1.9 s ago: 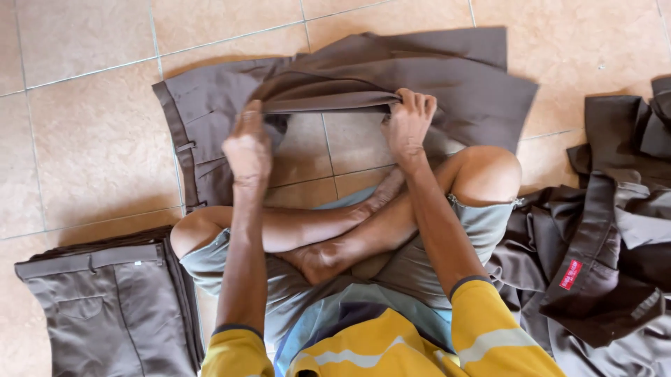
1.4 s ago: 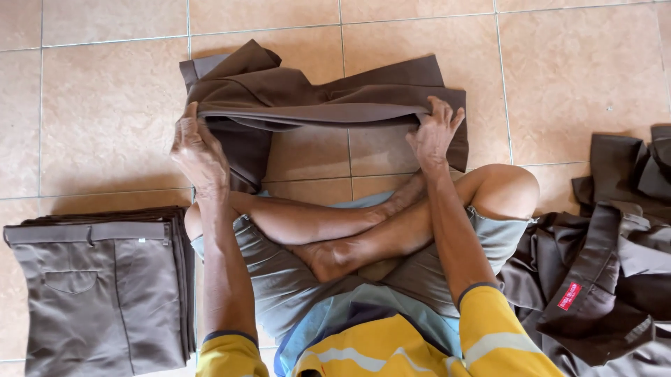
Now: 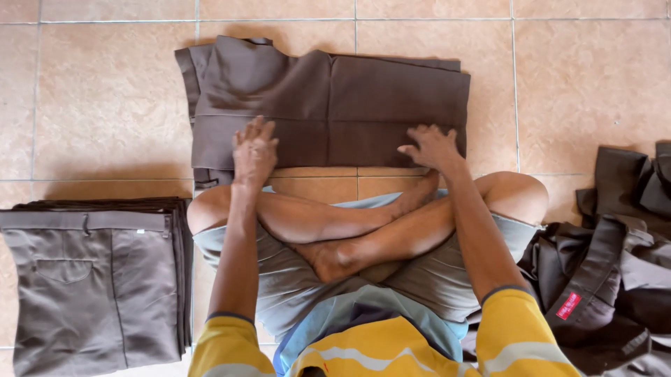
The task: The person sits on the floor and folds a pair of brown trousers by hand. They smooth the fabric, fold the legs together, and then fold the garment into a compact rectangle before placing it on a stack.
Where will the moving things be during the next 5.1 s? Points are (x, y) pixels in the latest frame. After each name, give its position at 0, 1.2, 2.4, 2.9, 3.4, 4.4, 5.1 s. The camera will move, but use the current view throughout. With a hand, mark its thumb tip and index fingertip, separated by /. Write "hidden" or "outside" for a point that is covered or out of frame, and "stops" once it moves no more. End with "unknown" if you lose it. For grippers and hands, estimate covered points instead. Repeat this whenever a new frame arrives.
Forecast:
brown trousers: (325, 110) (313, 116) (316, 116) (316, 119) (316, 116) (316, 117) (326, 124)
left hand: (274, 139)/(273, 123) (234, 114)/(232, 118) (310, 127)/(290, 105) (314, 132)/(295, 105) (332, 181)/(327, 149) (334, 175)/(334, 149) (324, 176)/(325, 176)
right hand: (402, 147)/(408, 133) (444, 118)/(455, 123) (426, 110)/(446, 84) (445, 120)/(454, 115) (362, 94)/(356, 91) (335, 125)/(326, 107) (456, 121)/(464, 128)

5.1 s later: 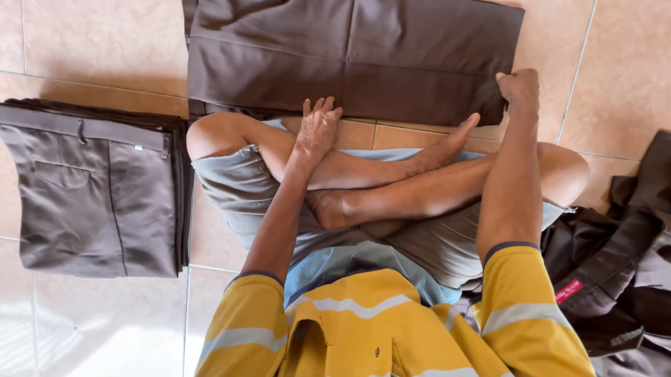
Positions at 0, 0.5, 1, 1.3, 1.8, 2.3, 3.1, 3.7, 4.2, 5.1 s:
brown trousers: (346, 58) (353, 54) (301, 58) (311, 55) (371, 56) (372, 52) (345, 47) (327, 43) (326, 50) (370, 63)
left hand: (334, 120)/(336, 119) (357, 130)/(360, 111) (361, 132)/(360, 116) (363, 134)/(365, 114) (357, 129)/(349, 120) (354, 128)/(348, 120) (355, 116)/(349, 110) (333, 74)/(315, 67) (321, 93)/(320, 98) (372, 109)/(377, 93)
right hand: (499, 77)/(505, 86) (507, 13)/(533, 28) (398, 70)/(416, 69) (424, 65)/(433, 66) (473, 69)/(503, 73) (464, 86)/(485, 67) (491, 62)/(499, 55) (479, 64)/(490, 72) (483, 72)/(491, 75) (567, 11)/(574, 31)

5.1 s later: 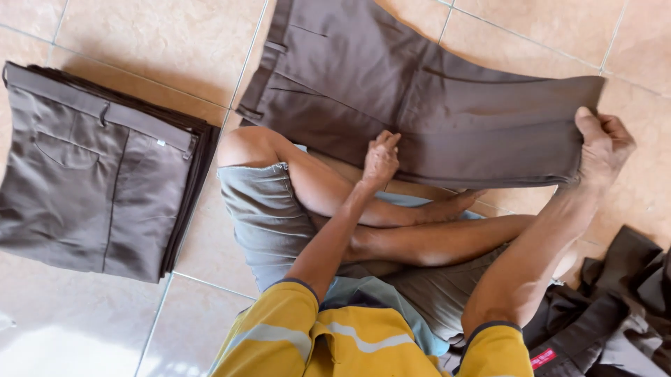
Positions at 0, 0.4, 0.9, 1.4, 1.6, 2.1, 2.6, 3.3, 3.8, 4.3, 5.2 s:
brown trousers: (404, 110) (361, 86) (360, 82) (370, 83) (367, 85) (363, 84) (364, 80) (360, 78) (366, 79) (307, 3) (392, 70)
left hand: (393, 149)/(401, 136) (400, 167)/(408, 157) (376, 190)/(384, 179) (310, 88)/(292, 85) (301, 85)/(292, 87) (307, 82)/(294, 61) (308, 81)/(294, 59) (311, 82)/(279, 63) (319, 56)/(305, 36) outside (369, 148)/(365, 128)
right hand: (582, 110)/(585, 127) (368, 29)/(367, 29) (416, 123)/(426, 127) (432, 123)/(432, 134) (422, 127)/(426, 135) (351, 131)/(371, 100) (385, 84)/(405, 63) (390, 109)/(410, 91) (400, 117)/(423, 102) (421, 119)/(436, 112) (403, 137)/(413, 150)

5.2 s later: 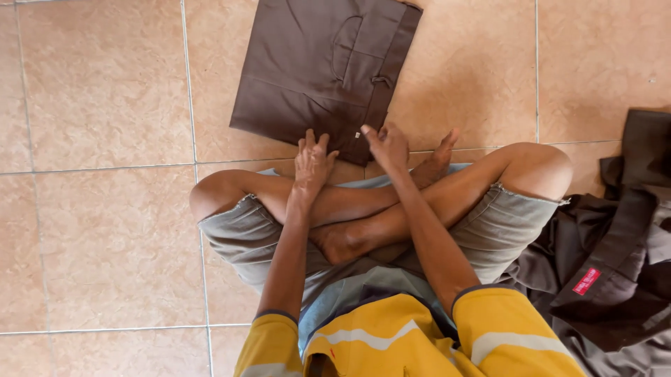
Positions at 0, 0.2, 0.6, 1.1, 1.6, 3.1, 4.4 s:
brown trousers: (325, 73) (328, 74) (333, 69) (345, 79) (340, 75) (326, 79) (333, 77)
left hand: (337, 154)/(326, 137) (336, 154)/(329, 139) (269, 131)/(254, 126) (323, 150)/(316, 155) (303, 131)/(302, 142) (325, 119)/(304, 95) (311, 100)/(278, 75)
right hand: (363, 130)/(380, 137) (377, 131)/(388, 136) (408, 123)/(424, 111) (394, 115)/(406, 88) (370, 130)/(380, 108) (371, 146)/(369, 144) (369, 105)/(387, 82)

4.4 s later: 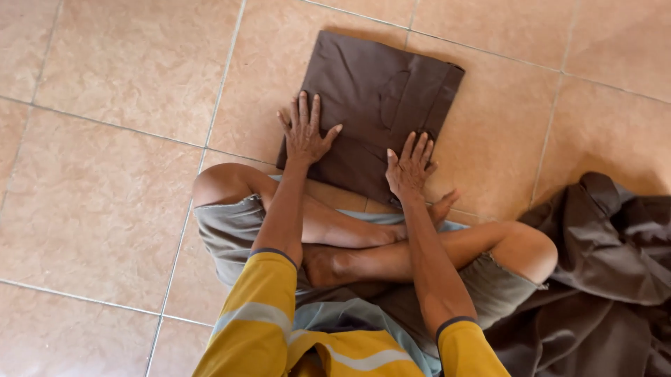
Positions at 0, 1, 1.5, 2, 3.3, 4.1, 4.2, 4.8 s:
brown trousers: (367, 115) (373, 113) (374, 110) (373, 112) (134, 146) (53, 246) (55, 241) (59, 226)
left hand: (341, 130)/(318, 98) (348, 136)/(312, 110) (348, 137)/(313, 110) (317, 121)/(290, 106) (82, 177)/(63, 183) (110, 278)/(72, 306) (122, 273)/(78, 300) (135, 263)/(89, 287)
right hand: (391, 150)/(413, 135) (385, 146)/(407, 126) (385, 145)/(407, 125) (407, 140)/(444, 135) (235, 86)/(233, 67) (142, 205)/(109, 179) (154, 210)/(121, 183) (150, 203)/(120, 170)

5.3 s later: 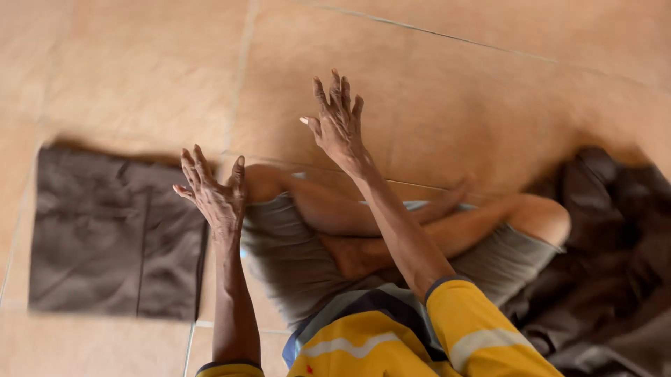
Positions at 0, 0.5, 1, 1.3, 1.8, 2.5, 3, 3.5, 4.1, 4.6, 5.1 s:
brown trousers: hidden hidden outside outside outside (622, 273) (537, 150) (375, 176) (355, 140) (364, 135) (334, 139)
left hand: (245, 163)/(198, 150) (523, 182)/(522, 125) outside outside (625, 374)/(625, 343) (633, 245)/(657, 245) (388, 107)/(383, 82) (302, 157)/(290, 154) (297, 136)/(286, 146) (339, 148)/(330, 144) (300, 116)/(296, 89)
right hand: (307, 120)/(318, 81) (541, 193)/(604, 184) (651, 372)/outside outside (557, 348)/(568, 370) (573, 260)/(590, 261) (550, 140)/(541, 138) (425, 235)/(444, 217) (347, 181)/(348, 158) (364, 152)/(382, 128) (393, 173)/(416, 167)

